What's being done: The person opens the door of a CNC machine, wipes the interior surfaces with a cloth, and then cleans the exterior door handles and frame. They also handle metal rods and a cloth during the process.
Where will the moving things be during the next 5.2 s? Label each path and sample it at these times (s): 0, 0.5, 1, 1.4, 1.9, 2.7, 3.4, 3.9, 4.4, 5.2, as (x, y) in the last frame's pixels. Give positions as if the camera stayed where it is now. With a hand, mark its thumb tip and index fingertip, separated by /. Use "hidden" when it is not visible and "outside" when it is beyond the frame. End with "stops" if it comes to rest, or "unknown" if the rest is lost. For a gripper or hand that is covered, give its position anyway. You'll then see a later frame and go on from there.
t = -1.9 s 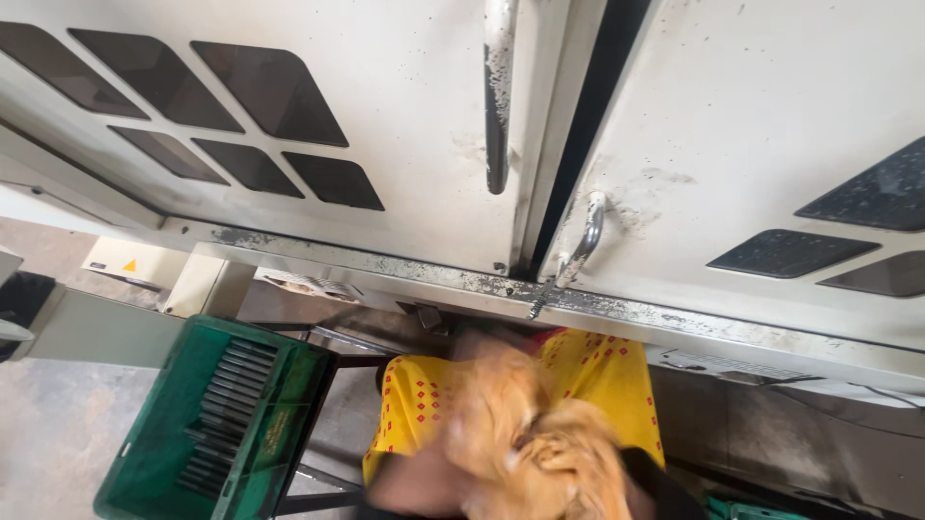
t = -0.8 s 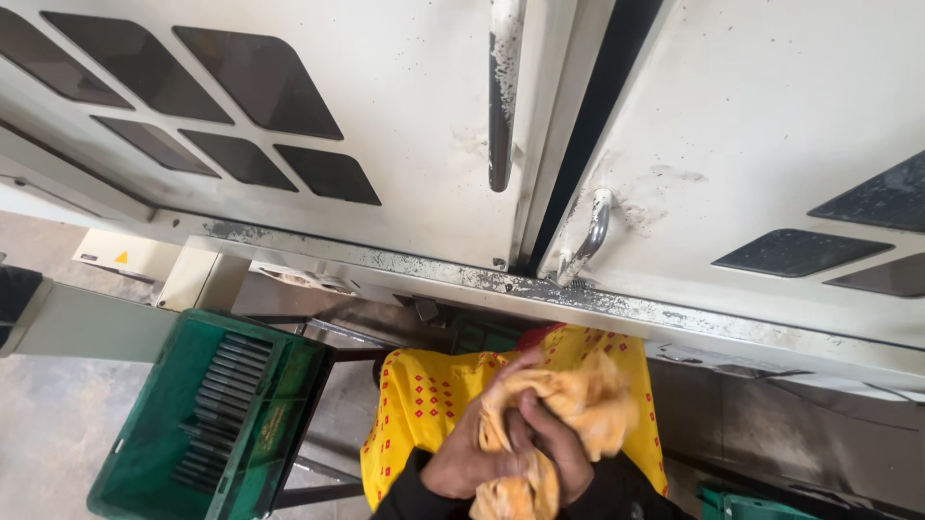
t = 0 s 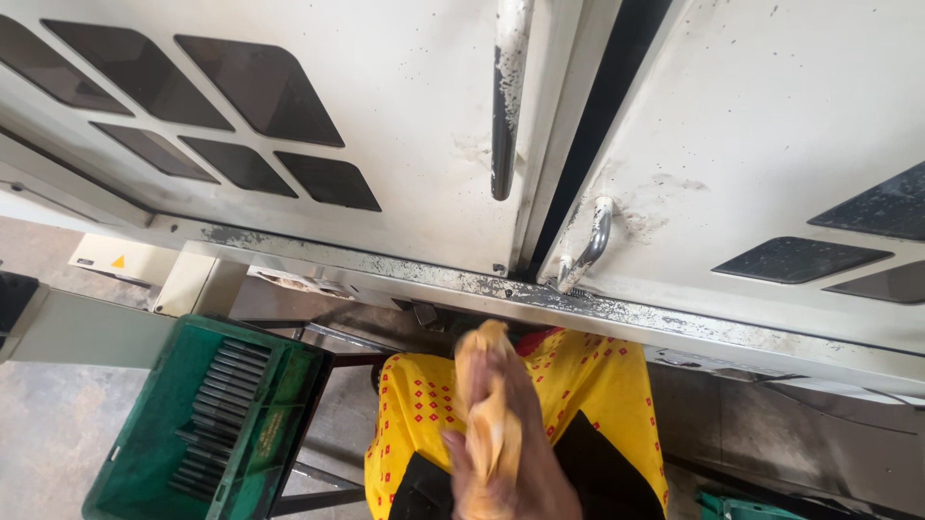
orange cloth: (488, 412) (514, 379) (556, 426) (606, 263) (680, 219) (737, 360) (407, 169) (444, 256) (230, 186) (323, 277)
left hand: (457, 429)/(477, 372) (520, 444)/(517, 409) (537, 463)/(534, 467) (514, 357)/(534, 342) (507, 372)/(526, 370) (478, 379)/(493, 369) (459, 223)/(392, 172) (507, 259)/(489, 212) (351, 172)/(326, 144) (344, 260)/(325, 241)
right hand: (484, 429)/(500, 367) (491, 400)/(491, 358) (563, 402)/(529, 373) (584, 270)/(602, 229) (638, 231)/(664, 186) (716, 355)/(764, 339) (601, 379)/(589, 344) (640, 307)/(646, 312) (639, 315)/(647, 315) (659, 322)/(670, 309)

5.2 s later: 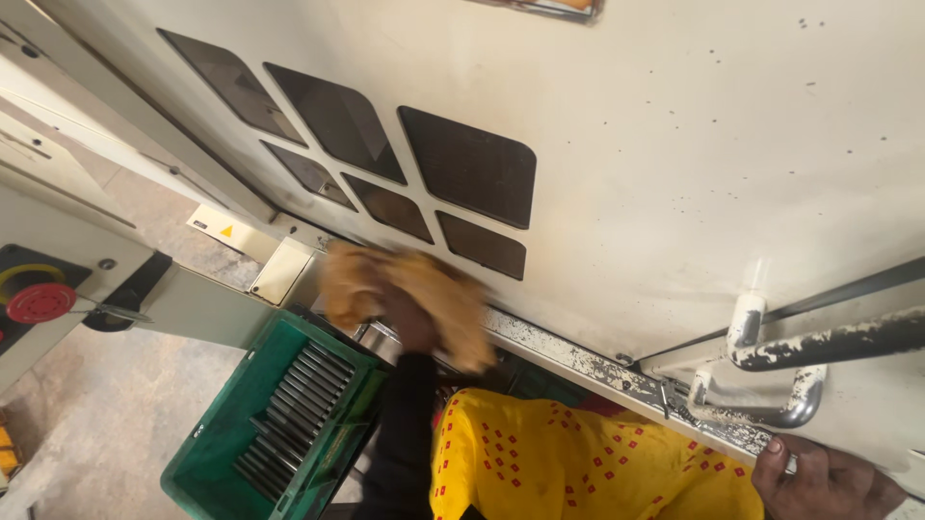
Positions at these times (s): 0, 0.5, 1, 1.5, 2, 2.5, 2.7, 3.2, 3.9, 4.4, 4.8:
orange cloth: (409, 299) (515, 361) (575, 348) (569, 342) (514, 293) (496, 288) (548, 349) (659, 467) (814, 409) (728, 390) (737, 412)
left hand: (433, 287)/(418, 263) (579, 359)/(564, 335) (599, 304)/(577, 262) (649, 323)/(663, 285) (593, 312)/(616, 278) (593, 282)/(578, 240) (566, 314)/(554, 283) (587, 447)/(613, 427) (631, 355)/(641, 282) (702, 394)/(698, 297) (698, 383)/(677, 281)
right hand: (782, 450)/(800, 438) (761, 445)/(781, 452) (748, 432)/(757, 438) (747, 428)/(758, 443) (744, 422)/(752, 432) (743, 420)/(749, 427) (744, 416)/(748, 425) outside/(762, 484) (714, 360)/(812, 332) (676, 362)/(768, 346) (660, 441)/(742, 370)

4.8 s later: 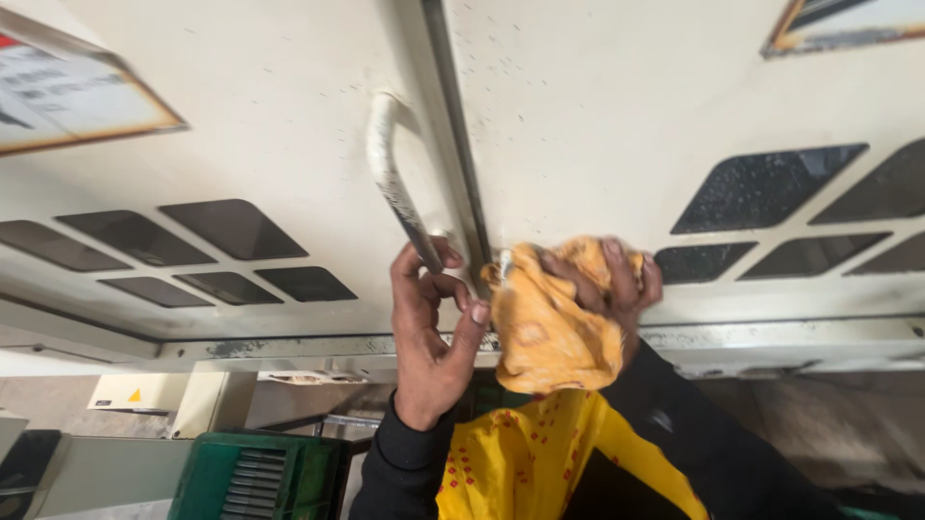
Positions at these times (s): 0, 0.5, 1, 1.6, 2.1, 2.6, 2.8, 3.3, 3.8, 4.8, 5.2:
orange cloth: (559, 318) (613, 379) (558, 358) (802, 365) (585, 388) (684, 380) (559, 396) (580, 354) outside (537, 469) (486, 485)
left hand: (483, 301)/(435, 240) (470, 289)/(429, 246) (505, 298)/(393, 253) (496, 304)/(376, 278) (502, 295)/(388, 263) (505, 286)/(393, 258) (505, 286)/(393, 254) (504, 319)/(416, 279) (579, 509)/(595, 463) (520, 476)/(537, 439) (482, 479)/(500, 436)
right hand: (527, 368)/(545, 286) (614, 366)/(609, 353) (542, 349)/(554, 324) (720, 334)/(725, 328) (581, 383)/(587, 373) (619, 357)/(636, 345) (495, 390)/(509, 371) (561, 342)/(561, 331) (527, 493)/(498, 454) (575, 423)/(532, 406) outside/(539, 425)

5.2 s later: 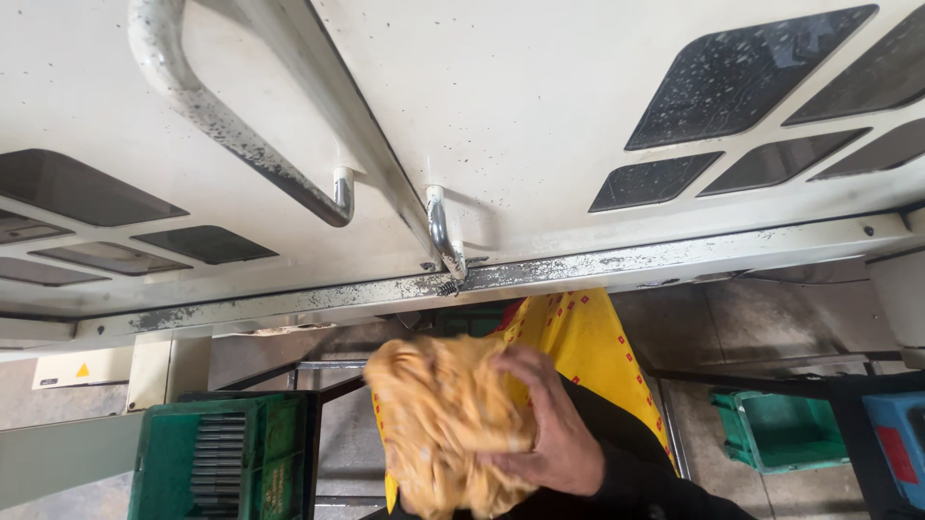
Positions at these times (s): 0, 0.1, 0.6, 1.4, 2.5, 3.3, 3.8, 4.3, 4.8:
orange cloth: (445, 423) (461, 427) (524, 331) outside hidden outside stops
left hand: (445, 414)/(461, 369) (446, 416)/(462, 370) (399, 402)/(396, 354) (469, 384)/(477, 361) (531, 410)/(534, 375) (385, 250)/(357, 214) (377, 245)/(349, 208) (374, 251)/(345, 212) (401, 265)/(375, 220)
right hand: (481, 456)/(496, 358) (487, 466)/(489, 366) (529, 385)/(551, 348) outside (914, 320)/outside outside outside outside outside

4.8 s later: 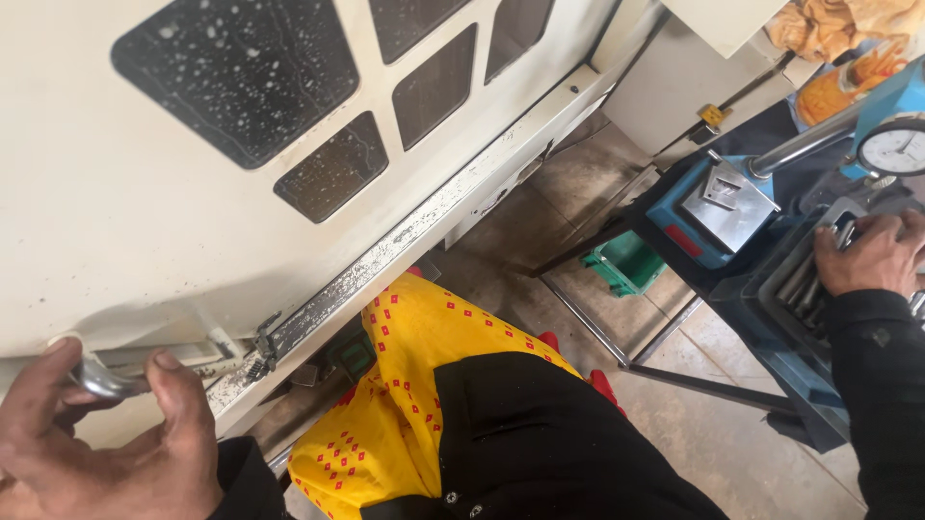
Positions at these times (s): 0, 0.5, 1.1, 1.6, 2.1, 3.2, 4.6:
left hand: (164, 382)/(69, 369) (157, 383)/(82, 380) (165, 380)/(66, 366) (151, 376)/(69, 376) (151, 382)/(78, 373) (161, 378)/(94, 362) (224, 395)/(155, 387)
right hand: (822, 236)/(860, 234) (821, 232)/(853, 234) (861, 228)/(867, 229) (871, 212)/(859, 222) (763, 305)/(779, 258) (784, 283)/(813, 239) (671, 315)/(643, 281)

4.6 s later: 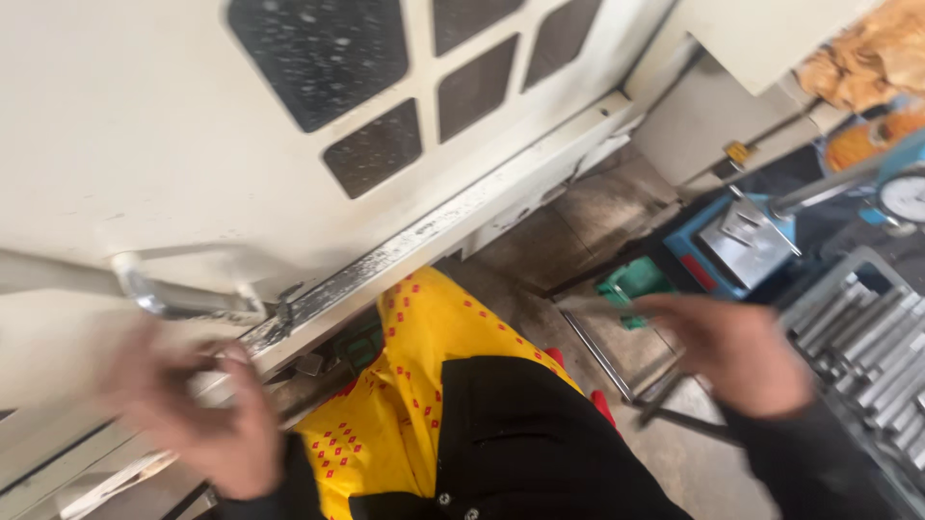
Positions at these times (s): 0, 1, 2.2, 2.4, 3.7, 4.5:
steel rod: hidden (399, 422) (408, 396) (415, 384) outside (10, 306)
steel rod: (662, 394) (422, 420) (417, 384) (430, 363) (244, 253) (221, 237)
left hand: (238, 358)/(177, 339) (404, 413)/(408, 380) (436, 411)/(446, 401) (427, 406)/(428, 389) outside outside
right hand: (680, 340)/(654, 302) (395, 385)/(366, 353) (422, 367)/(388, 355) (443, 364)/(436, 360) (205, 258)/(192, 239) (176, 241)/(156, 224)

